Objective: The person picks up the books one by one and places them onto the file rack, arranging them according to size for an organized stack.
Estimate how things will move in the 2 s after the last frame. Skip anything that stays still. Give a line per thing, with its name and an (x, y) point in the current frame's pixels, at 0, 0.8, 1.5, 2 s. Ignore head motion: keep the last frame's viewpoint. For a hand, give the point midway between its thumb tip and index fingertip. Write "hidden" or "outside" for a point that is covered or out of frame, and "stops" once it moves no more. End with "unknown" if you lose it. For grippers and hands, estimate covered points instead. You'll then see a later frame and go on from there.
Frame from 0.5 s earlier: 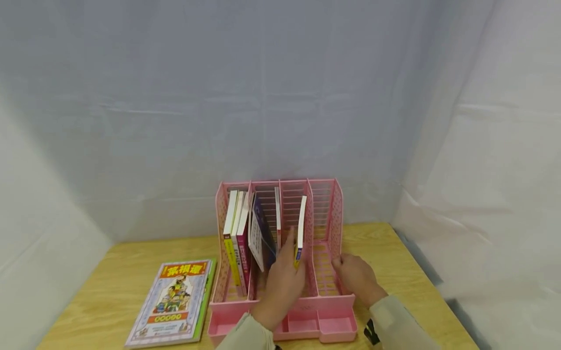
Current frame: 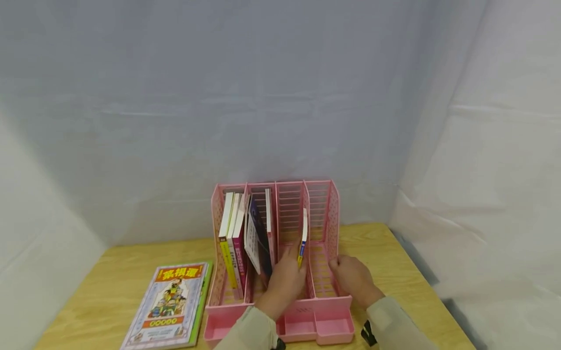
thin yellow and blue book: (303, 241) (285, 241) (296, 234) (286, 241)
left hand: (296, 244) (281, 241) (285, 254) (280, 257)

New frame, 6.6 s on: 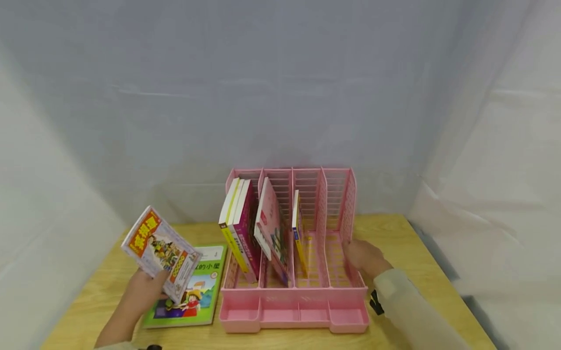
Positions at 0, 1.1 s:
lavender book with red and yellow title: (162, 254) (149, 228)
left hand: (164, 262) (106, 236)

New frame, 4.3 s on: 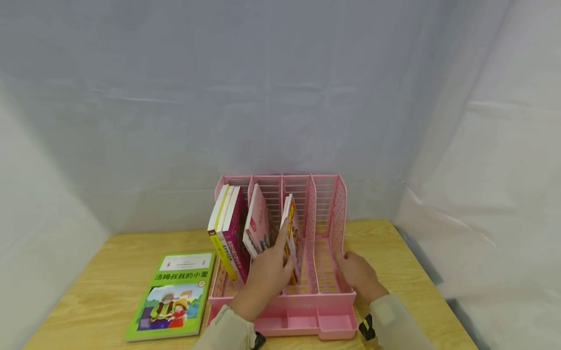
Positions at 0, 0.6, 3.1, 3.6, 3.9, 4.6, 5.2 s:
green illustrated book: (174, 296) (174, 296) (174, 296) (169, 294) (169, 295) (167, 273) (165, 255)
left hand: (282, 235) (244, 241) (146, 294) stops
right hand: (329, 254) (330, 260) (332, 267) (332, 265) (332, 264) (331, 261) (334, 255)

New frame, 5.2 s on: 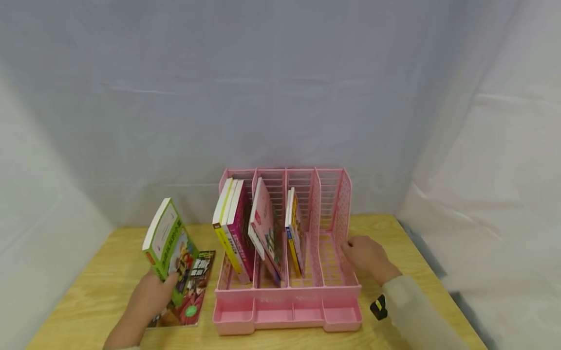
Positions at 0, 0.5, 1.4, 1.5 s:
green illustrated book: (171, 249) (169, 250) (131, 255) hidden
left hand: (169, 260) (168, 262) (147, 250) unknown

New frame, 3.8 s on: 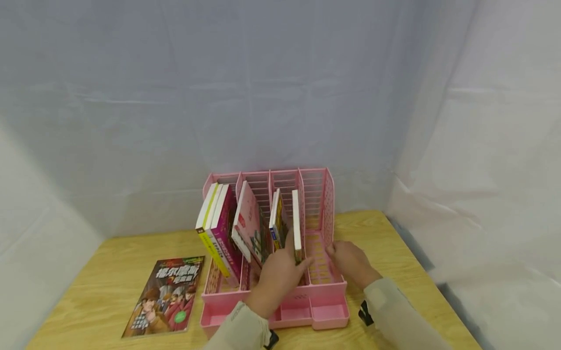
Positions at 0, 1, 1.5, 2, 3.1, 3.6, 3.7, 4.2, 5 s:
green illustrated book: (298, 233) (282, 230) stops
dark red Sherlock Holmes book: (166, 296) (166, 296) (166, 296) (166, 296) (166, 296) (166, 296) (165, 296) (161, 297) (158, 273)
left hand: (292, 237) (275, 258) (208, 254) (141, 282) (151, 303) unknown

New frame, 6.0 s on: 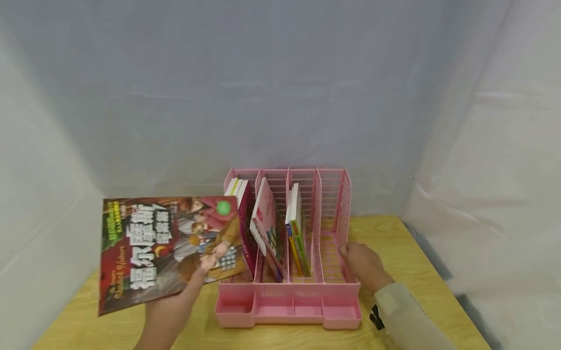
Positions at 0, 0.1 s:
dark red Sherlock Holmes book: (169, 250) (215, 244)
left hand: (188, 247) (224, 247)

